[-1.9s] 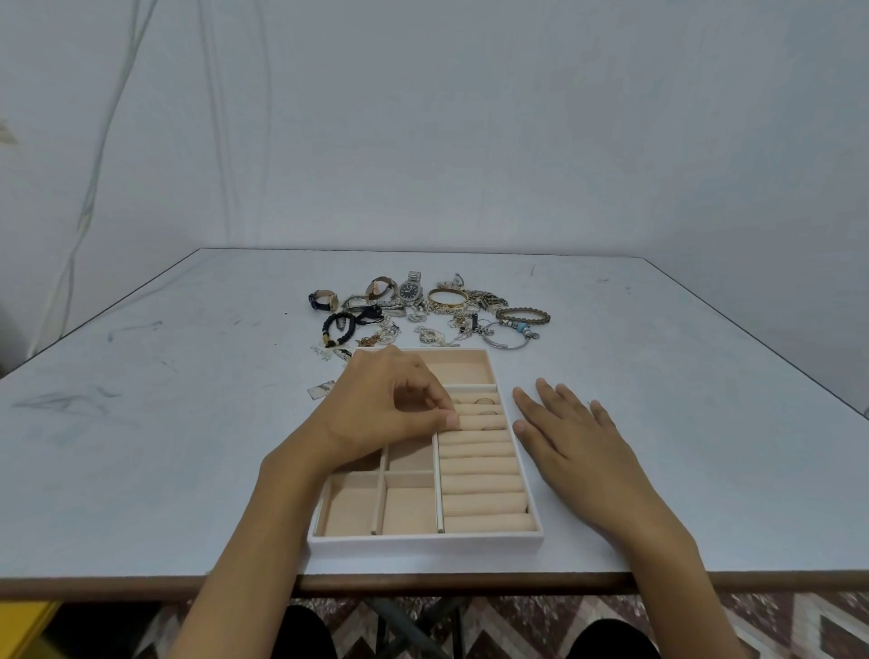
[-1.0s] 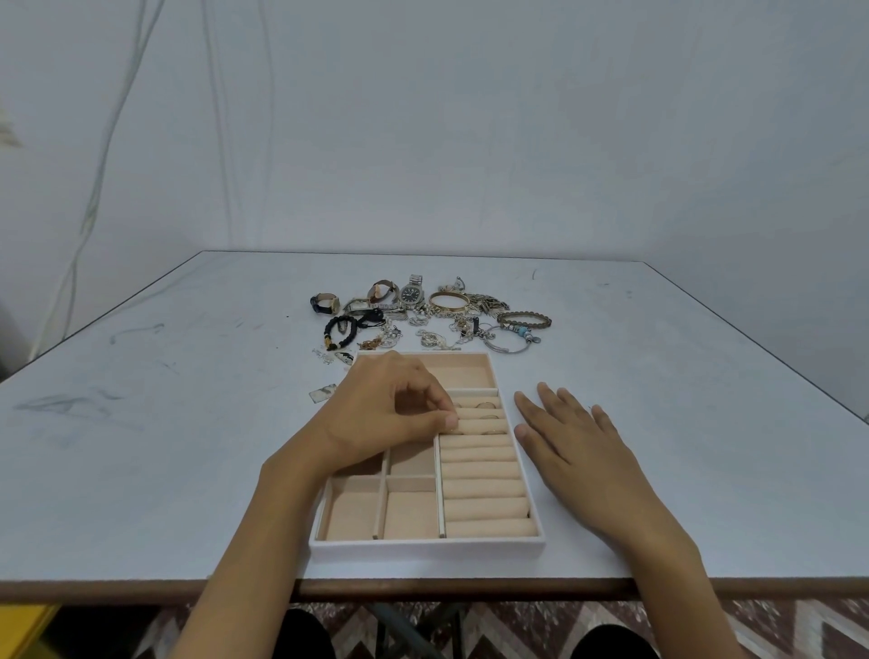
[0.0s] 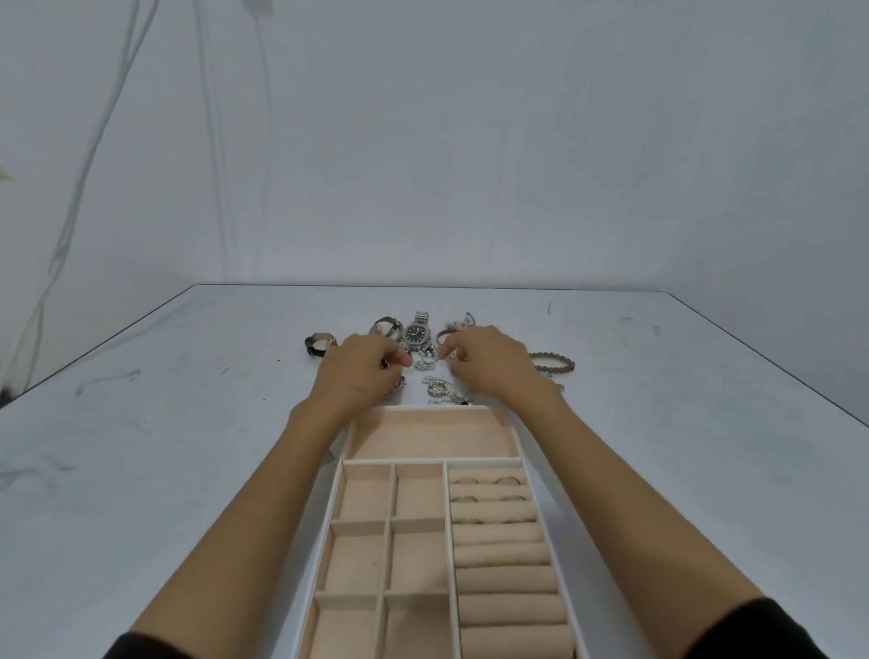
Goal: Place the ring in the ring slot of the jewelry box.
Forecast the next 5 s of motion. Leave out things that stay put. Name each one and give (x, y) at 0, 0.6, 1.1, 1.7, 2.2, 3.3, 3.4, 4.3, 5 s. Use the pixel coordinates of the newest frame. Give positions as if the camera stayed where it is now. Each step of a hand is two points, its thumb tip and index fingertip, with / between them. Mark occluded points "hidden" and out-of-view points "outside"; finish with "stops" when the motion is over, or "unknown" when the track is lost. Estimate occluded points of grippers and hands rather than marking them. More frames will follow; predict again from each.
thin metal ring: hidden (445, 348) (440, 344) (437, 346) (440, 347) (472, 337) (483, 356) (526, 534) (526, 541)
thin silver ring: hidden hidden hidden hidden (407, 365) (405, 359) (413, 379) (450, 497) (448, 493)
left hand: (396, 364)/(411, 360) (421, 356)/(415, 357) (418, 361)/(410, 355) (404, 341)/(409, 343) (403, 358)/(410, 357) (401, 352)/(409, 345) (409, 375)/(416, 366) (451, 499)/(450, 479) (447, 492)/(447, 476)
right hand: (459, 357)/(437, 352) (449, 348)/(435, 355) (442, 342)/(436, 342) (439, 344)/(434, 345) (440, 350)/(436, 349) (478, 336)/(472, 332) (492, 358)/(483, 351) (533, 518)/(522, 507) (534, 523)/(516, 528)

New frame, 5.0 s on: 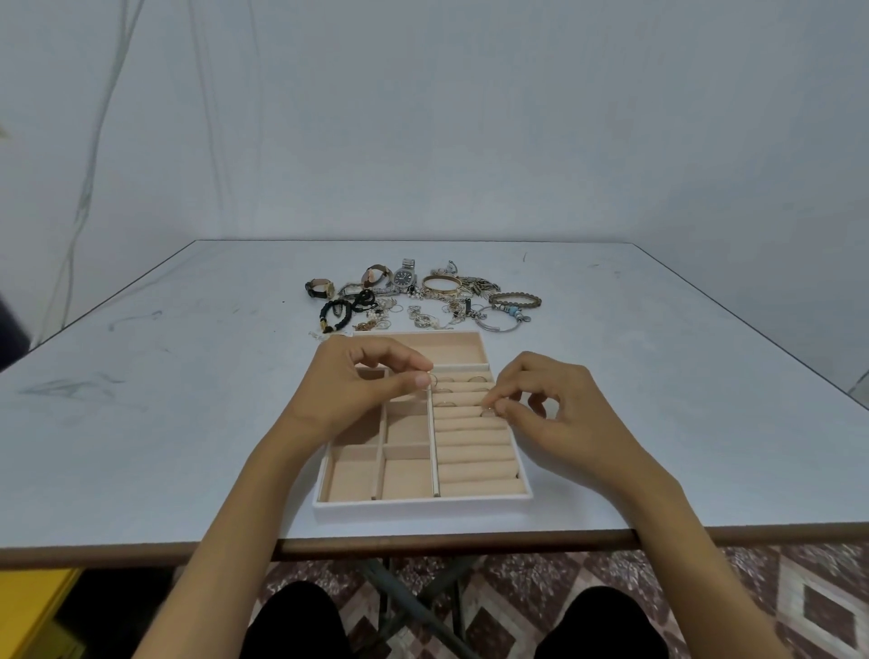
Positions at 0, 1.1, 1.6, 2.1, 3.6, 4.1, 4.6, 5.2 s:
thin silver ring: (429, 379) (429, 381) (441, 397) (447, 412) stops
left hand: (428, 378)/(428, 368) (428, 379)/(428, 368) (442, 393)/(443, 380) (450, 407)/(451, 391) (451, 414)/(458, 413) (448, 417)/(458, 415) (446, 418)/(459, 415) (373, 297)/(382, 294)
right hand: (494, 401)/(480, 404) (525, 391)/(477, 373) (518, 396)/(526, 357) stops

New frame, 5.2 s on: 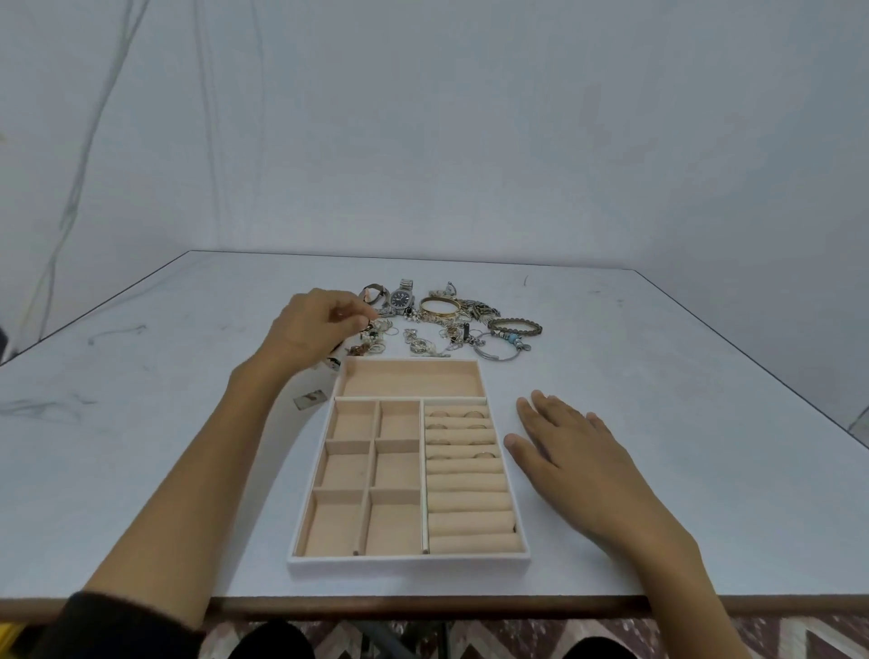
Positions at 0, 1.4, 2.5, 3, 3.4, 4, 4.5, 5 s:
thin metal ring: hidden (396, 334) (419, 334) (436, 334) (438, 335) (443, 334) (447, 336) (451, 329)
thin metal ring: hidden hidden hidden hidden hidden (379, 346) (383, 322) (402, 306)
left hand: (368, 320)/(377, 318) (369, 335)/(375, 330) (379, 348)/(385, 334) (381, 347)/(397, 342) (380, 341)/(388, 343) (380, 346)/(377, 341) (384, 312)/(380, 312) (403, 300)/(398, 298)
right hand: (512, 430)/(519, 389) (392, 334)/(404, 321) (415, 334)/(430, 332) (432, 333)/(448, 332) (433, 333)/(449, 334) (438, 333)/(454, 331) (445, 335)/(456, 333) (451, 328)/(464, 324)

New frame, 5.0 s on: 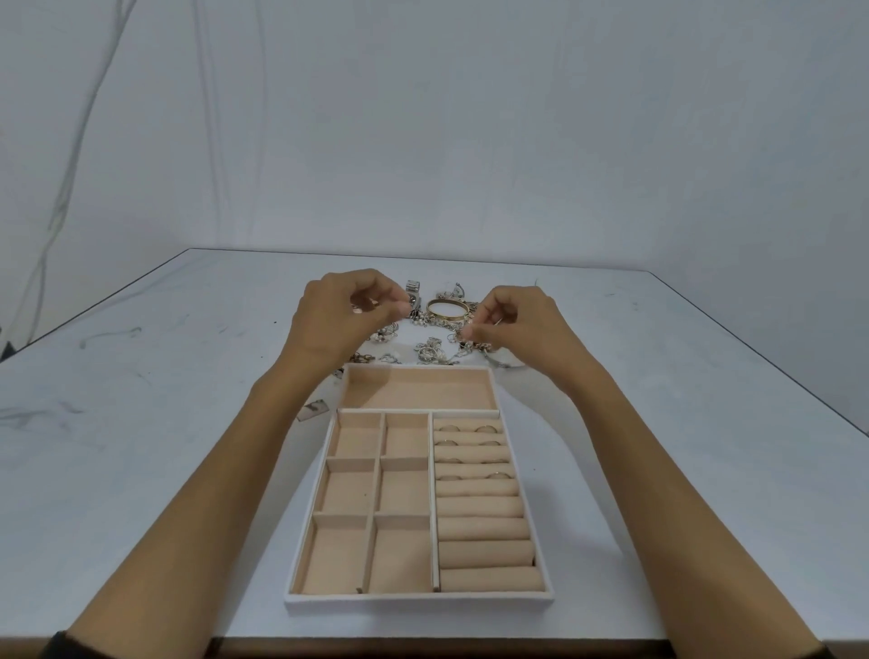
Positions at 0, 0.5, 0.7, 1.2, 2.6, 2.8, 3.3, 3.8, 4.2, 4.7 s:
thin metal ring: (462, 336) (486, 428) (498, 469) (500, 491) stops
thin metal ring: (410, 311) (439, 415) (444, 428) (432, 418) (428, 424) (442, 443) (456, 486) stops
left hand: (410, 304)/(405, 302) (441, 416)/(437, 408) (444, 427)/(442, 420) (435, 415)/(431, 409) (432, 424)/(429, 417) (445, 442)/(443, 433) (464, 490)/(461, 474) (455, 477)/(463, 466) (452, 489)/(466, 486) (451, 476)/(468, 474)
right hand: (461, 334)/(475, 331) (480, 428)/(496, 420) (494, 468)/(509, 461) (493, 489)/(508, 490) (542, 424)/(501, 411) (524, 454)/(522, 404) stops

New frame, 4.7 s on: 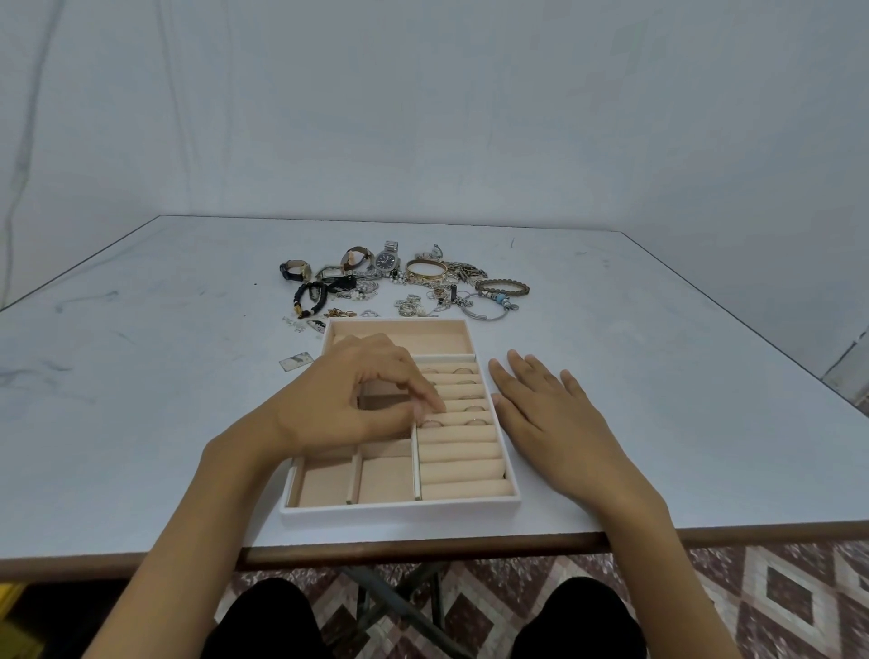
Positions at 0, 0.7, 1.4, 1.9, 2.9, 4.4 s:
left hand: (430, 407)/(446, 406) (421, 405)/(444, 414) (415, 373)/(444, 358) (412, 368)/(438, 355) (365, 309)/(389, 283) (390, 297)/(393, 289)
right hand: (496, 391)/(491, 351) (496, 391)/(490, 351) (496, 391)/(490, 350) (496, 391)/(490, 350) (496, 390)/(489, 351) (409, 287)/(399, 287)

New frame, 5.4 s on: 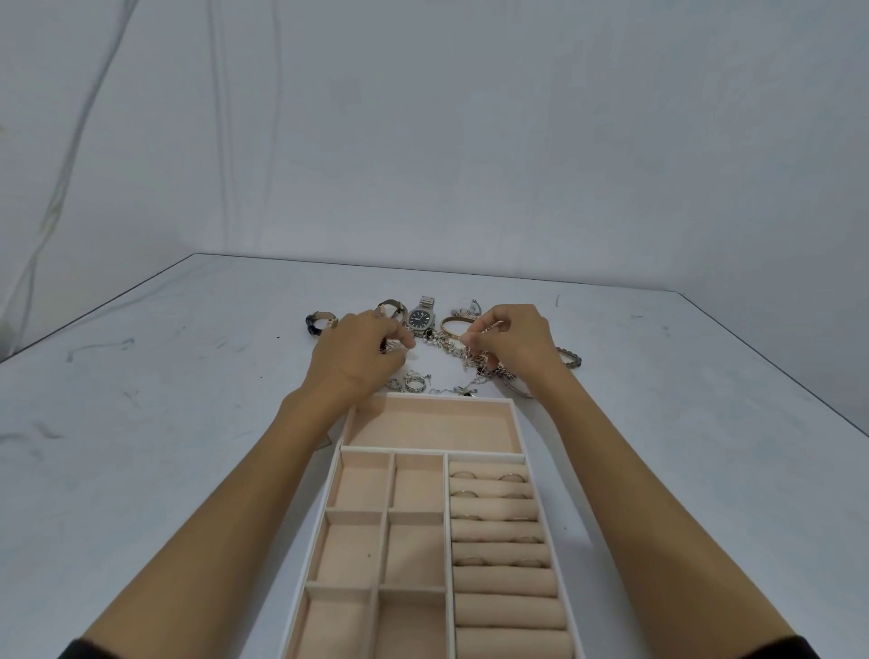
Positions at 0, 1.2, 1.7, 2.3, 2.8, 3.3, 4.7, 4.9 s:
small silver ring: (467, 341) (489, 329) (479, 331) (466, 325) (462, 319) (458, 319) (473, 354) (478, 377)
small silver ring: hidden hidden hidden (449, 352) (454, 349) (449, 340) (424, 368) (434, 401)
left hand: (401, 347)/(414, 344) (462, 350)/(478, 347) (455, 356)/(456, 353) (452, 353)/(445, 350) (454, 351)/(448, 347) (449, 341)/(442, 336) (433, 366)/(419, 356) (439, 403)/(430, 393)
right hand: (462, 337)/(471, 337) (489, 327)/(495, 329) (481, 331)/(483, 331) (468, 325)/(468, 326) (468, 322)/(466, 321) (462, 320)/(461, 320) (481, 352)/(474, 352) (486, 381)/(478, 377)

